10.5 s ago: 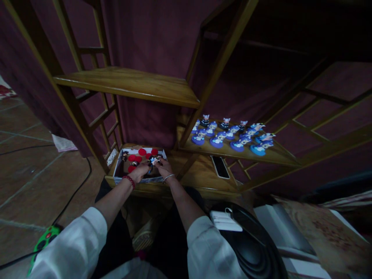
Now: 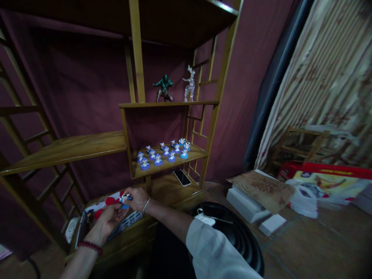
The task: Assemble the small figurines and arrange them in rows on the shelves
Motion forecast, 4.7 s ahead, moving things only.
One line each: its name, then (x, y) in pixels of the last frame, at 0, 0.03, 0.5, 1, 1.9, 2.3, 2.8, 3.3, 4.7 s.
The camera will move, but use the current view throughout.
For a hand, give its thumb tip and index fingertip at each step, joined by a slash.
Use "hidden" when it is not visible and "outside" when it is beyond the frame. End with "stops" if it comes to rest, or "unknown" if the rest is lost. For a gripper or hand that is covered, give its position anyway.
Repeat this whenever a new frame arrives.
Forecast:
small white and blue figurine: (125, 198) (126, 198) (160, 183) (188, 172) (205, 157) (202, 151) (197, 150) stops
round blue figurine base: (125, 207) (127, 206) (161, 190) (189, 178) (205, 161) (202, 155) (197, 154) stops
left hand: (124, 206)/(123, 201) (124, 206)/(123, 201) (158, 191)/(159, 185) (186, 179)/(185, 171) (204, 165)/(204, 160) (204, 161)/(203, 155) (204, 162)/(199, 155) (204, 162)/(197, 155) (203, 163)/(196, 157)
right hand: (123, 201)/(123, 196) (125, 201)/(124, 195) (161, 186)/(158, 179) (189, 175)/(187, 168) (203, 165)/(203, 157) (201, 158)/(201, 151) (196, 156)/(196, 150) stops

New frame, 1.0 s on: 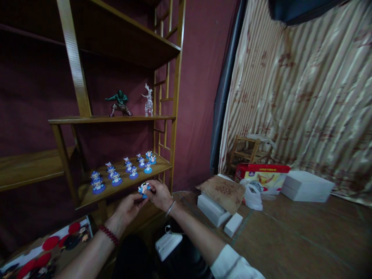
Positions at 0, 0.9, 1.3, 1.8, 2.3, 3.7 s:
small white and blue figurine: (144, 188) (163, 170) (163, 163) (159, 162) stops
round blue figurine base: (145, 195) (163, 174) (163, 167) (160, 166) stops
left hand: (143, 197)/(143, 188) (163, 178)/(163, 173) (164, 173)/(163, 168) (164, 174)/(161, 167) (165, 175)/(160, 167) (162, 176)/(158, 170)
right hand: (145, 191)/(145, 184) (162, 179)/(163, 170) (162, 170)/(163, 163) (159, 168)/(160, 161) stops

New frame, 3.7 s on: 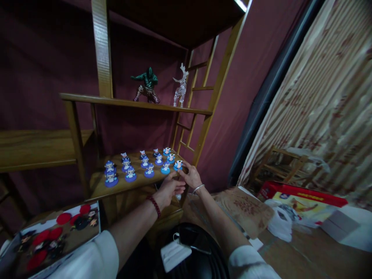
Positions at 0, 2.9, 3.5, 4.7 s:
left hand: (184, 183)/(178, 173) (35, 248)/(43, 240) (34, 248)/(45, 235) (44, 243)/(44, 242)
right hand: (179, 170)/(181, 162) (49, 252)/(45, 242) (52, 242)/(51, 236) (52, 241)/(48, 237)

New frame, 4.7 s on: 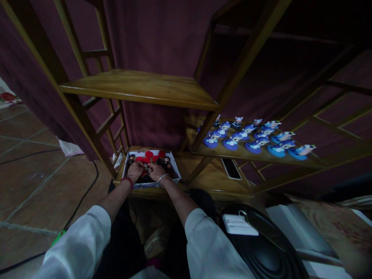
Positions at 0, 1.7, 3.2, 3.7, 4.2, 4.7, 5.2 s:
small black-haired figurine: hidden (152, 167) (161, 164) stops
right hand: (150, 169)/(147, 166) (152, 169)/(149, 163) (162, 170)/(161, 166) (162, 169)/(161, 166) (162, 168)/(161, 165) (162, 169)/(161, 166) (163, 167)/(162, 162)

